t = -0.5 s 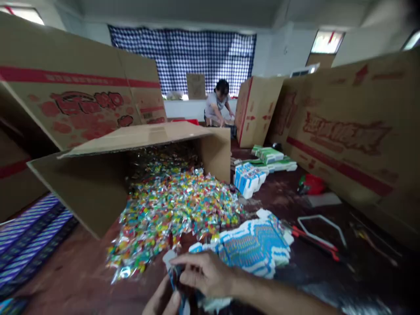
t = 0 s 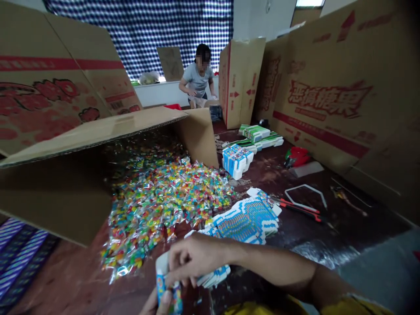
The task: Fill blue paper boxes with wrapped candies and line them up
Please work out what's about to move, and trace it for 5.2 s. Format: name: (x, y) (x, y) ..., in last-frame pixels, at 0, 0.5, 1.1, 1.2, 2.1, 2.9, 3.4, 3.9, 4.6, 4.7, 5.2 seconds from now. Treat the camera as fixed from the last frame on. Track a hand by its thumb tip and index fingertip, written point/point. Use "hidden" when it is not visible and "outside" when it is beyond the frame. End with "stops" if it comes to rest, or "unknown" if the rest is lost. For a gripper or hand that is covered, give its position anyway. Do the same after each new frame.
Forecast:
small blue paper candy box: (169, 289) (163, 282) (156, 309) outside outside outside (127, 305) outside outside outside outside
right hand: (167, 293)/(171, 278) (163, 261)/(161, 259) (161, 274)/(159, 274) (159, 276)/(159, 271) outside/(150, 286) (162, 213)/(164, 214) (147, 263)/(147, 267) (151, 283)/(156, 284) (141, 289)/(150, 282) (141, 288)/(151, 282) outside/(128, 294)

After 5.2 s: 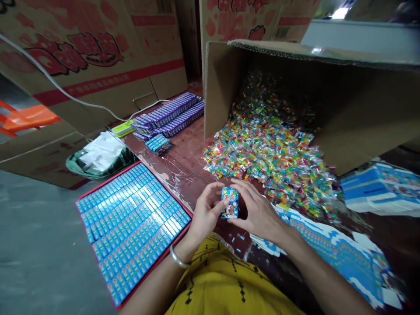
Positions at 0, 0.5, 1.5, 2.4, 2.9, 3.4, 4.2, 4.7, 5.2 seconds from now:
small blue paper candy box: (230, 203) (167, 153) (166, 147) stops
small blue paper candy box: hidden hidden (258, 209) (248, 220) (241, 204) (243, 214) (242, 217) (237, 221) (228, 194)
left hand: (229, 200)/(223, 186) (169, 158)/(169, 158) (254, 231)/(246, 209) (254, 230)/(260, 220) (241, 206)/(233, 193) (242, 215)/(240, 200) (239, 214)/(236, 198) (236, 213)/(234, 200) (229, 202)/(223, 191)
right hand: (230, 219)/(228, 186) (238, 206)/(242, 179) (264, 196)/(262, 192) (256, 226)/(258, 224) (247, 201)/(246, 202) (248, 202)/(246, 202) (243, 198)/(246, 199) (246, 203)/(243, 204) (296, 177)/(294, 178)

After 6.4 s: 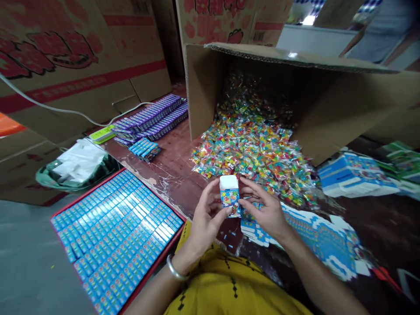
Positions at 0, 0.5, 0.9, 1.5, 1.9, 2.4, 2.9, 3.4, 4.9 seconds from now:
small blue paper candy box: (230, 198) (232, 209) (227, 211) (227, 214) (220, 204) (154, 155) stops
small blue paper candy box: (247, 221) (247, 221) (247, 221) (247, 221) (247, 221) (247, 221) (247, 221) (255, 207) (236, 201)
left hand: (234, 209)/(220, 183) (233, 212)/(228, 198) (229, 209)/(217, 197) (229, 213)/(225, 195) (222, 204)/(216, 191) (155, 160)/(153, 159) (216, 203)/(206, 193) (250, 227)/(240, 203) (229, 202)/(218, 186)
right hand: (242, 201)/(242, 180) (236, 200)/(233, 200) (230, 202)/(229, 199) (231, 196)/(232, 202) (225, 217)/(221, 188) (233, 205)/(235, 181) (262, 193)/(258, 193) (254, 187)/(254, 191) (237, 197)/(236, 191)

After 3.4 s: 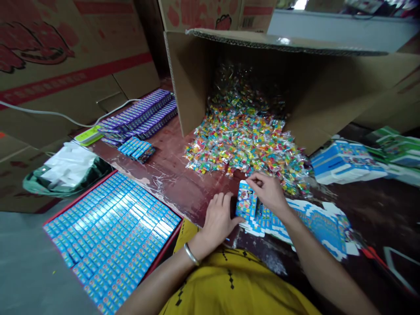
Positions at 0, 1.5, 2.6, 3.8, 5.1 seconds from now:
small blue paper candy box: (245, 201) (222, 196) (219, 212) (217, 192) (224, 201)
left hand: (245, 219)/(234, 196) (222, 197)/(210, 181) (223, 206)/(215, 193) (213, 197)/(209, 186) (228, 206)/(223, 189)
right hand: (247, 180)/(247, 183) (229, 192)/(229, 185) (223, 193)/(227, 191) (259, 168)/(258, 167) (231, 192)/(231, 191)

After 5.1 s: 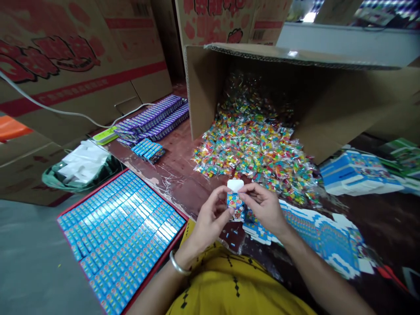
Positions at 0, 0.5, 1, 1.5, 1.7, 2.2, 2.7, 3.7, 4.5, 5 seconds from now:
small blue paper candy box: (236, 203) (235, 209) (234, 209) (225, 197) (189, 172) (162, 156) stops
small blue paper candy box: (250, 222) (250, 222) (250, 222) (250, 222) (250, 222) (250, 222) (256, 208) (230, 195) (233, 208) (230, 213)
left hand: (237, 209)/(232, 192) (234, 208)/(224, 191) (233, 209)/(229, 189) (223, 199)/(219, 194) (189, 178)/(186, 179) (172, 162)/(163, 155) (252, 231)/(243, 206) (231, 200)/(235, 196) (230, 207)/(228, 190) (228, 206)/(219, 192)
right hand: (240, 196)/(240, 195) (236, 195)/(240, 193) (235, 191)/(237, 196) (226, 213)/(225, 180) (230, 206)/(234, 173) (260, 196)/(258, 183) (260, 193)/(257, 191) (240, 198)/(240, 189) (234, 196)/(233, 191) (230, 193)/(236, 192)

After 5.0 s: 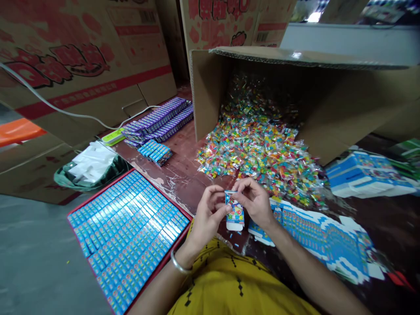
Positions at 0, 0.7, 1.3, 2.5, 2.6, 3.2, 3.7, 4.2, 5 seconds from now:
small blue paper candy box: (235, 211) (232, 211) (227, 191) (240, 196) (241, 197) (241, 206) (238, 207) (232, 204) (167, 155)
left hand: (232, 206)/(223, 192) (231, 207)/(229, 191) (226, 200)/(218, 188) (241, 206)/(233, 185) (241, 206)/(235, 188) (240, 207)/(232, 193) (236, 207)/(229, 193) (232, 201)/(228, 189) (167, 157)/(164, 153)
right hand: (234, 194)/(240, 192) (232, 198)/(231, 198) (278, 185)/(276, 180) (249, 194)/(246, 185) (245, 198)/(245, 185) (245, 194)/(247, 192) (237, 193)/(240, 194) (232, 222)/(230, 187) (254, 203)/(259, 179)

